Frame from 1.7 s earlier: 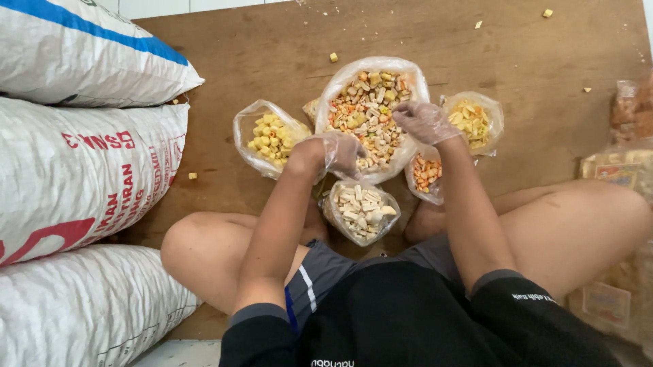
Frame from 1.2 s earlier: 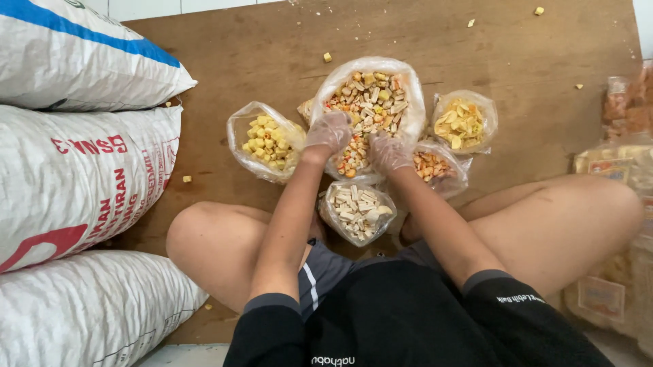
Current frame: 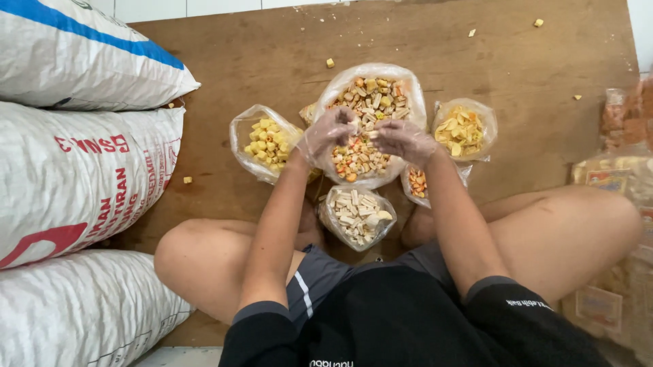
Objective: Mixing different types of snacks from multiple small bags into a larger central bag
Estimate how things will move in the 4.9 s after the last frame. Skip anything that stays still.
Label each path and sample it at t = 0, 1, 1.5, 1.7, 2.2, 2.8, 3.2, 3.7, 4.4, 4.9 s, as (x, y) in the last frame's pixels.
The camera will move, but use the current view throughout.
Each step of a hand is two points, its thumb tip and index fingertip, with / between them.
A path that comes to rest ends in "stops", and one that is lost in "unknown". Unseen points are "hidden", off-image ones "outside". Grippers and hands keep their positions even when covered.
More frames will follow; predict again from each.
white snack stick: hidden hidden hidden hidden hidden (370, 137) (349, 198) hidden hidden hidden
yellow puffed snack piece: hidden hidden hidden hidden hidden hidden (358, 111) (312, 100) hidden hidden
left hand: (356, 132)/(354, 124) (375, 174)/(373, 172) (359, 136)/(349, 141) (346, 136)/(339, 138) (345, 137)/(343, 142) (350, 137)/(347, 139) (356, 109)/(359, 102) (311, 95)/(311, 88) (329, 116)/(329, 121) (348, 154)/(347, 159)
right hand: (377, 135)/(373, 130) (370, 149)/(372, 139) (369, 127)/(372, 117) (368, 117)/(366, 104) (364, 123)/(365, 123) (370, 138)/(363, 136) (346, 205)/(349, 202) (376, 134)/(379, 134) (377, 149)/(381, 149) (360, 140)/(356, 132)

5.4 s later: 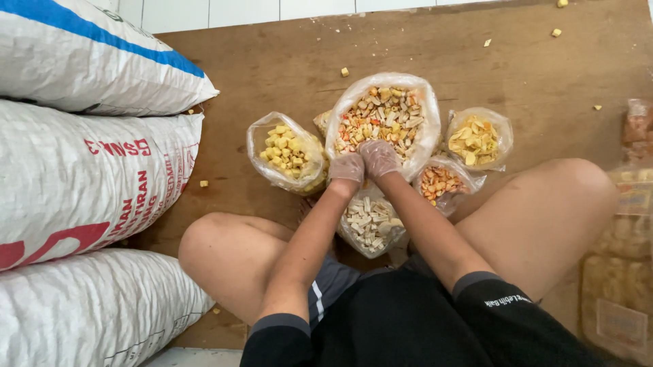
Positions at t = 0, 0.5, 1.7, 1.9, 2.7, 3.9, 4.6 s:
orange and white snack piece: hidden hidden hidden (370, 125) (390, 111) hidden hidden
left hand: (357, 159)/(357, 166) (353, 155)/(349, 161) (356, 153)/(357, 158) (363, 130)/(359, 127) (360, 102)/(356, 96) (314, 105)/(304, 113) (367, 137)/(359, 142)
right hand: (362, 153)/(363, 154) (361, 157)/(363, 156) (363, 153)/(363, 156) (363, 138)/(368, 137) (401, 111)/(390, 113) (399, 178)/(403, 175) (442, 189)/(442, 184)

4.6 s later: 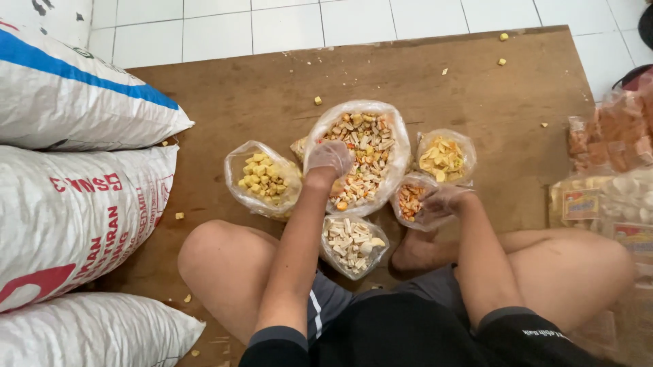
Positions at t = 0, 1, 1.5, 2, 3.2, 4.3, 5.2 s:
left hand: (347, 159)/(340, 165) (338, 172)/(336, 180) (334, 172)/(334, 175) (333, 174)/(332, 179) (366, 201)/(363, 199) (294, 152)/(283, 157) (332, 161)/(332, 161)
right hand: (421, 205)/(420, 200) (347, 249)/(340, 249) (359, 175)/(376, 176) (362, 182)/(365, 181) (371, 138)/(374, 132) (349, 237)/(343, 232) (349, 186)/(354, 183)

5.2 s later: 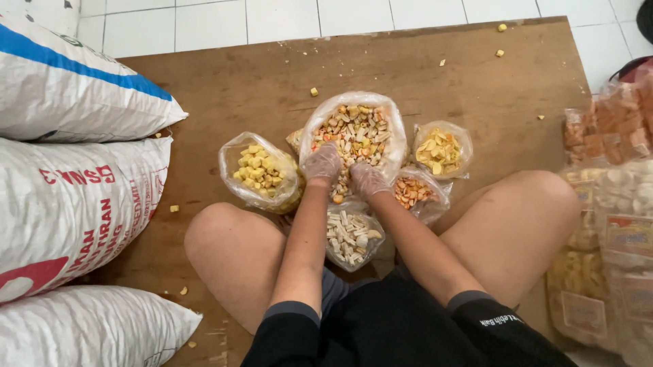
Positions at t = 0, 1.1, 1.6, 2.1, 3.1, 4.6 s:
yellow puffed snack piece: hidden (332, 120) (274, 140) hidden hidden hidden
left hand: (331, 154)/(331, 153) (327, 116)/(332, 107) (276, 132)/(279, 131) (361, 141)/(359, 142) (347, 152)/(343, 151) (338, 165)/(339, 168)
right hand: (349, 179)/(353, 177) (369, 130)/(369, 130) (372, 129)/(371, 130) (338, 166)/(342, 163) (379, 128)/(374, 126) (371, 207)/(371, 205)

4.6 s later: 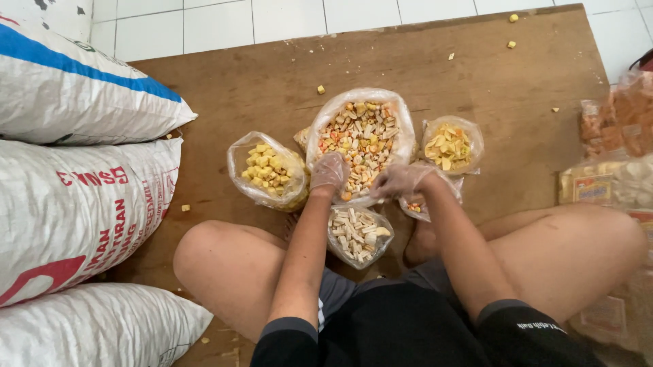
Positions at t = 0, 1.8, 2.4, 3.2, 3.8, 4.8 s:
pale orange snack piece: hidden hidden (344, 141) (361, 139) hidden hidden
left hand: (343, 161)/(344, 165) (343, 161)/(340, 164) (342, 145)/(345, 139) (359, 139)/(357, 133) (351, 168)/(351, 170) (348, 166)/(352, 160)
right hand: (377, 202)/(376, 200) (348, 237)/(343, 229) (347, 202)/(340, 199) (371, 135)/(368, 133) (426, 183)/(429, 180) (373, 163)/(372, 157)

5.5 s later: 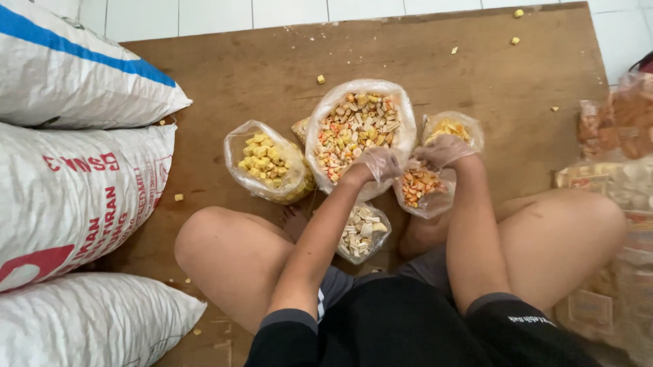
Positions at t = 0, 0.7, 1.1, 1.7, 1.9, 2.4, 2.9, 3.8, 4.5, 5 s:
yellow puffed snack piece: hidden hidden hidden (370, 136) (370, 139) (294, 145) hidden hidden hidden hidden
left hand: (403, 177)/(397, 176) (350, 149)/(345, 153) (342, 155)/(336, 156) (341, 153)/(334, 154) (341, 155)/(336, 157) (348, 163)/(345, 169) (347, 165)/(344, 168) (343, 163)/(344, 165) (337, 128)/(333, 127) (365, 204)/(364, 203)
right hand: (419, 150)/(421, 155) (382, 145)/(386, 140) (362, 165)/(365, 166) (373, 137)/(368, 134) (374, 138)/(369, 136) (307, 154)/(302, 138) (358, 174)/(365, 170) (369, 132)/(370, 124) (415, 163)/(420, 178) (396, 145)/(400, 150)

